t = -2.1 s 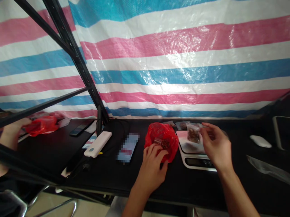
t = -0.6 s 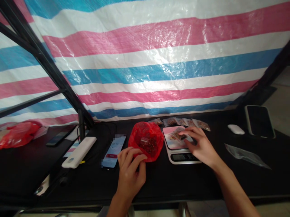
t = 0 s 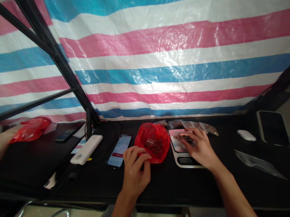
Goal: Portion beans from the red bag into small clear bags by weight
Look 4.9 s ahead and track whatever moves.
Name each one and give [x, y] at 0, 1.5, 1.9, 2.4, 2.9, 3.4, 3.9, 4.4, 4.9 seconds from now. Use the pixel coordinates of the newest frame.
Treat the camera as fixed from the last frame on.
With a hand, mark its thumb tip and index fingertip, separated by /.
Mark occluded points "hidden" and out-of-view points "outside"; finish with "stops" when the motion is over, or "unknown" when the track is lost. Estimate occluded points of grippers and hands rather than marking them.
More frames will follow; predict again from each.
red plastic bag of beans: [153, 142] [153, 142] [153, 142] [153, 142] [152, 141] [141, 139] [142, 140] [141, 140] [146, 142]
small clear zip bag: [184, 137] [163, 144] [185, 137] [189, 141] [189, 141] [189, 141] [189, 141] [189, 141] [183, 138]
left hand: [144, 155]/[151, 159] [140, 154]/[147, 157] [138, 155]/[144, 158] [142, 154]/[148, 158] [150, 160]/[156, 154] [141, 154]/[145, 150] [141, 156]/[144, 153] [138, 153]/[142, 151] [142, 155]/[146, 149]
right hand: [182, 139]/[179, 135] [159, 145]/[156, 137] [179, 136]/[181, 131] [201, 128]/[199, 125] [197, 128]/[195, 127] [162, 140]/[160, 139] [157, 143]/[157, 140] [150, 144]/[145, 143] [181, 140]/[180, 132]

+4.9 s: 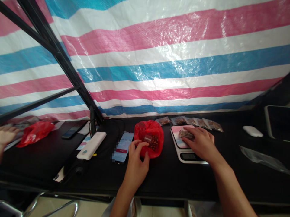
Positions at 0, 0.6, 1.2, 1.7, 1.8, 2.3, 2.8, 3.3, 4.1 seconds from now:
small clear zip bag: [186, 134] [165, 142] [168, 143] [169, 142] [173, 139] [185, 136] [187, 136] [187, 135] [177, 136]
left hand: [145, 151]/[149, 145] [149, 150]/[154, 148] [149, 150]/[155, 147] [149, 150]/[155, 146] [149, 150]/[155, 146] [148, 150]/[153, 147] [149, 149]/[155, 148] [146, 148]/[152, 150] [143, 148]/[149, 150]
right hand: [184, 136]/[183, 128] [165, 144]/[158, 135] [167, 145]/[161, 134] [167, 144]/[162, 134] [169, 141]/[165, 133] [192, 133]/[187, 121] [196, 132]/[190, 125] [192, 134]/[188, 125] [180, 137]/[175, 131]

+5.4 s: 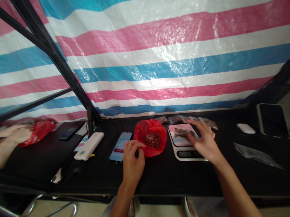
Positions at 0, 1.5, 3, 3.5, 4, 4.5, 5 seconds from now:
small clear zip bag: [184, 133] [183, 132] [145, 147] [148, 148] [153, 149] [155, 155] [175, 148]
left hand: [139, 146]/[145, 148] [136, 147]/[142, 147] [138, 142]/[140, 137] [141, 144]/[142, 137] [149, 145]/[151, 145] [152, 148]/[151, 153] [156, 149]/[160, 148]
right hand: [188, 133]/[186, 122] [186, 134]/[184, 126] [150, 140]/[150, 140] [150, 142]/[150, 144] [151, 142]/[151, 145] [153, 151]/[154, 155] [179, 136]/[177, 138]

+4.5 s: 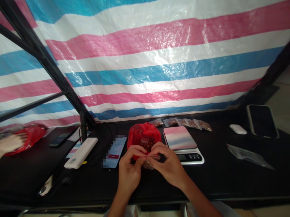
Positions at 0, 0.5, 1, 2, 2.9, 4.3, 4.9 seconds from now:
small clear zip bag: [149, 161] [168, 153] [214, 132] [211, 134] stops
small clear zip bag: hidden hidden hidden [161, 154] [149, 164] [131, 153] [130, 151]
small clear scoop cup: [145, 141] [145, 141] [145, 141] [145, 141] [145, 141] [152, 144] [149, 144]
left hand: [146, 153]/[145, 159] [150, 154]/[154, 153] [140, 151]/[143, 151] [160, 160]/[159, 140] [150, 168]/[149, 154] [137, 149]/[131, 147] [138, 151]/[132, 145]
right hand: [147, 157]/[148, 161] [172, 140]/[170, 143] [211, 130]/[208, 125] [161, 147]/[158, 144] [152, 146]/[150, 147] [159, 147]/[149, 145] [153, 148]/[144, 141]

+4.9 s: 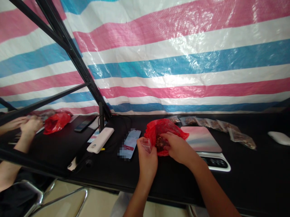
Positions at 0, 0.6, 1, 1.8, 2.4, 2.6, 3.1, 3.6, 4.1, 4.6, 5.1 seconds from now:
red plastic bag of beans: [163, 135] [162, 137] [160, 138] [159, 139] [159, 139] [159, 139] [159, 139] [163, 148] stops
small clear zip bag: [146, 145] [143, 142] [143, 142] [148, 144] [149, 145] [145, 145] [157, 151] [146, 147] [145, 145] [147, 146] [148, 145]
small clear scoop cup: [164, 140] [162, 141] [162, 138] [153, 141] [153, 139] [164, 132] [163, 135] [166, 140] [163, 142] stops
left hand: [154, 146]/[147, 140] [151, 146]/[146, 137] [152, 143]/[145, 136] [149, 146]/[148, 135] [153, 142]/[151, 137] [148, 140]/[146, 141] [158, 154]/[157, 148] [152, 148]/[146, 144] [151, 148]/[146, 142] [153, 148]/[149, 142] [154, 145]/[151, 139]
right hand: [168, 145]/[159, 136] [166, 144]/[157, 139] [163, 140]/[158, 134] [157, 146]/[148, 138] [159, 138]/[147, 135] [168, 132]/[159, 129] [168, 137]/[159, 134] [173, 142]/[163, 139] [171, 144]/[160, 140] [167, 146]/[158, 141] [165, 143]/[158, 139]

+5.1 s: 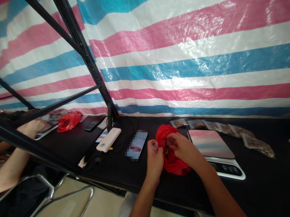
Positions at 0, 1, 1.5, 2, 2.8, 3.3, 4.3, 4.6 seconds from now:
red plastic bag of beans: [172, 149] [172, 150] [172, 150] [172, 147] [169, 149] [164, 147] [167, 149] [168, 149]
small clear zip bag: [155, 146] [157, 148] [156, 147] [156, 147] [149, 147] [148, 147] [150, 147] [152, 147]
small clear scoop cup: [170, 143] [162, 144] [167, 137] [173, 140] [176, 146] [169, 143] [168, 146] [168, 146]
left hand: [161, 147]/[158, 141] [163, 147]/[161, 145] [161, 144]/[158, 146] [160, 148]/[157, 146] [159, 150]/[149, 145] [157, 151]/[149, 146] [158, 149]/[153, 146] [159, 149]/[154, 145]
right hand: [173, 146]/[166, 141] [166, 146]/[155, 141] [171, 137]/[161, 133] [178, 142]/[169, 137] [183, 151]/[173, 145] [176, 145]/[166, 141] [171, 151]/[165, 144] [172, 150]/[165, 143]

